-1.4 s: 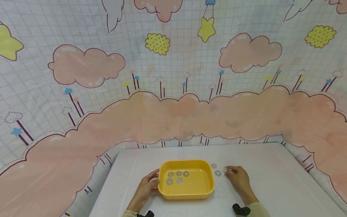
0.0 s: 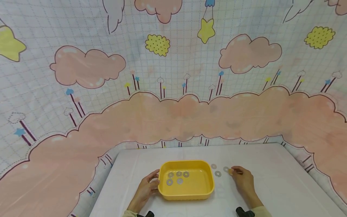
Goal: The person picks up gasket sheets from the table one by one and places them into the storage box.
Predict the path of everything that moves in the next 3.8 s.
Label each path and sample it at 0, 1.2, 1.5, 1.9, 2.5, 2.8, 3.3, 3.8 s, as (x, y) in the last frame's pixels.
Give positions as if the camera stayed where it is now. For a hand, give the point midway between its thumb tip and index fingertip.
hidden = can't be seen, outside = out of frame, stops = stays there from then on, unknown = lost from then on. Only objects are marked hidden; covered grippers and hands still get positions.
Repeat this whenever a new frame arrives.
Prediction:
silver metal washer: (230, 172) (235, 167) (230, 165) (226, 163) (212, 163) (204, 164) (197, 167) (195, 168)
right hand: (229, 170) (230, 165) (229, 163) (225, 162) (211, 161) (203, 163) (196, 165) (193, 166)

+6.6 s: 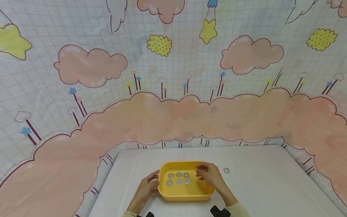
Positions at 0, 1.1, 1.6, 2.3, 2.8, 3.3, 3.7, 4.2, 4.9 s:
right hand: (192, 169) (220, 162) (227, 162) (226, 167) (224, 169) (224, 172) (224, 172) (225, 169) (229, 167)

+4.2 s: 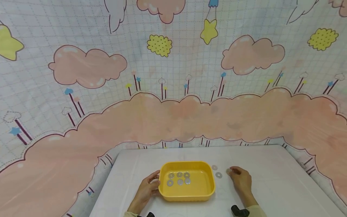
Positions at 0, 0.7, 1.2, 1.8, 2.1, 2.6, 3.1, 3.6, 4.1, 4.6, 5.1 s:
silver metal washer: (229, 172) (231, 169) (228, 168) (214, 166) (206, 166) (191, 172) (182, 177) (175, 181) (173, 187) (173, 190) (173, 190)
right hand: (227, 170) (230, 167) (227, 167) (213, 164) (204, 165) (190, 170) (180, 175) (173, 179) (171, 185) (171, 186) (175, 181)

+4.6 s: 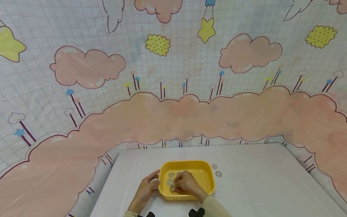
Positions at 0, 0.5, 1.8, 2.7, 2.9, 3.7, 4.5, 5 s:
right hand: (171, 185) (174, 180) (207, 163) (216, 164) (217, 166) (216, 172) stops

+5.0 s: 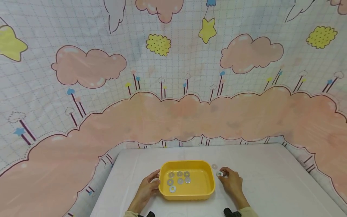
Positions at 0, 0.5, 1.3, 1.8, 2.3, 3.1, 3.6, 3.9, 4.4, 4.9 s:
silver metal washer: (220, 174) (224, 173) (221, 166) (209, 168) (197, 172) (186, 181) (184, 185) (184, 189) stops
right hand: (216, 173) (220, 171) (218, 164) (208, 165) (195, 170) (184, 179) (181, 182) (180, 185) (181, 182) (185, 176)

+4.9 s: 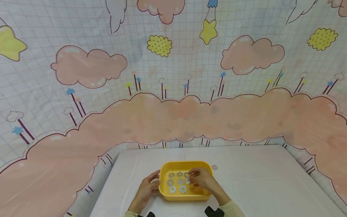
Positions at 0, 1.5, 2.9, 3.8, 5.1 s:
silver metal washer: (214, 167) (214, 167) (215, 168) (216, 168) (225, 169)
right hand: (185, 177) (216, 159) (213, 167) (213, 169) (221, 170)

